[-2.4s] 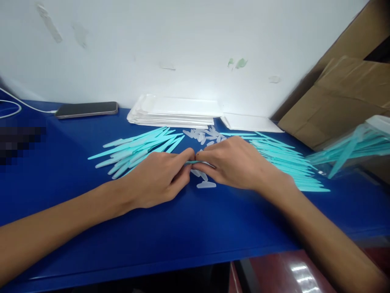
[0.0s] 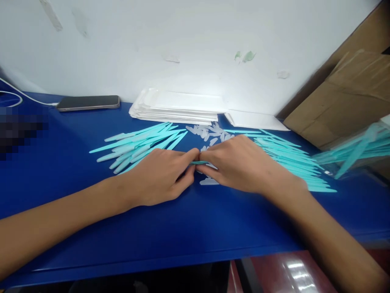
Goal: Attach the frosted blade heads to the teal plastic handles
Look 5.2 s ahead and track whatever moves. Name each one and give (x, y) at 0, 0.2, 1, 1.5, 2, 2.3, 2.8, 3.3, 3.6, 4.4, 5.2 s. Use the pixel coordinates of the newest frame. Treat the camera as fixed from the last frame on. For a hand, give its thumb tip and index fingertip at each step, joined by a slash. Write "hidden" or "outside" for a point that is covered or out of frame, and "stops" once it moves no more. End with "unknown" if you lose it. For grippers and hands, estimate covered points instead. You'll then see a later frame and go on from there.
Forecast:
teal plastic handle: (199, 163) (199, 163) (198, 163) (199, 163) (199, 164) (201, 163) (200, 163) (198, 160) (198, 156) stops
left hand: (193, 170)/(189, 172) (194, 170)/(190, 172) (194, 170)/(190, 172) (194, 170)/(189, 171) (194, 170)/(190, 172) (193, 170)/(190, 171) (194, 170)/(189, 172) (193, 167)/(193, 168) (192, 161)/(197, 163) (194, 161)/(195, 161) (195, 159)/(193, 162)
right hand: (200, 165)/(210, 167) (202, 166)/(214, 169) (203, 165)/(215, 170) (202, 166)/(215, 169) (202, 166)/(213, 168) (204, 167)/(210, 166) (204, 164)/(214, 168) (201, 163)/(212, 167) (200, 159)/(206, 161) (196, 160)/(203, 156) (196, 158)/(205, 160)

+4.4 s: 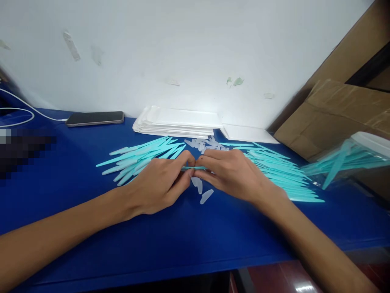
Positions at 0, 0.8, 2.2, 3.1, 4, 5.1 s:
right hand: (193, 172)/(200, 169) (194, 171)/(202, 173) (195, 172)/(207, 177) stops

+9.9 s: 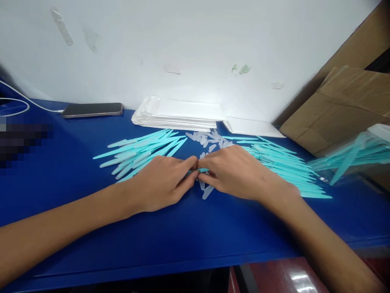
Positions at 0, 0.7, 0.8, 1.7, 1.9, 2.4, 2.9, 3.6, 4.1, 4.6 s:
right hand: (198, 173)/(211, 176) (199, 173)/(210, 176) (199, 173)/(209, 176) (199, 172)/(210, 176) (199, 173)/(208, 175) (199, 174)/(207, 175) (199, 174)/(207, 175) (200, 174)/(208, 176) (199, 173)/(207, 175) (199, 175)/(201, 173)

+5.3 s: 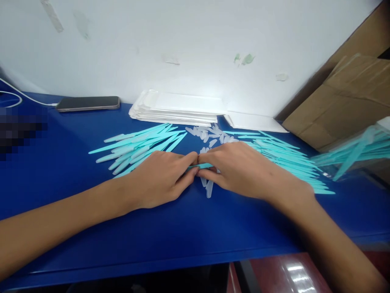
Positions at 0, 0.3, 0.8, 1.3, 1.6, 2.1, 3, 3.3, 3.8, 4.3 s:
teal plastic handle: (202, 165) (203, 166) (204, 166) (203, 164) (202, 164) (198, 140) (189, 138) (188, 137) (183, 133) (183, 133)
teal plastic handle: hidden hidden hidden hidden hidden hidden hidden hidden (253, 140) (266, 127)
left hand: (197, 171)/(189, 174) (197, 172)/(189, 175) (196, 172)/(191, 173) (196, 171)/(190, 175) (193, 170)/(189, 174) (186, 148)/(198, 137) (173, 147)/(175, 152) (173, 152)/(171, 157) (188, 162)/(195, 152) (182, 170)/(199, 167)
right hand: (199, 171)/(201, 168) (200, 170)/(202, 168) (200, 170)/(202, 167) (200, 170)/(207, 170) (198, 168)/(210, 169) (203, 148)/(213, 152) (247, 116)/(244, 119) (260, 141)/(258, 139) (253, 140)/(252, 140) (262, 114)/(257, 118)

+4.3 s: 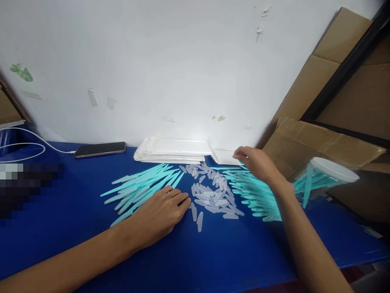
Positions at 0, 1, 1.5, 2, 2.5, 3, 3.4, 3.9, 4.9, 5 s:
teal plastic handle: (242, 165) (205, 166) (196, 170) (187, 175) (186, 179) (187, 182) (187, 182) (186, 177) (192, 173) (192, 179)
frosted blade head: (189, 203) (193, 188) (193, 184) (182, 183) (175, 178) (178, 181) (179, 180) (179, 176) (192, 167) (196, 166)
left hand: (177, 207)/(192, 203) (185, 196)/(194, 190) (186, 196)/(196, 182) (185, 184)/(182, 186) (182, 178)/(181, 179) (182, 181)/(182, 182) (182, 181)/(187, 179) (174, 176)/(183, 173) (184, 185)/(187, 176) (185, 187)/(188, 178)
right hand: (237, 156)/(235, 158) (204, 168)/(198, 160) (213, 168)/(192, 157) (194, 180)/(189, 174) (192, 182)/(185, 177) (190, 188)/(184, 180) (190, 185)/(186, 181) (194, 181)/(185, 174) (192, 177)/(193, 177) (191, 177)/(193, 183)

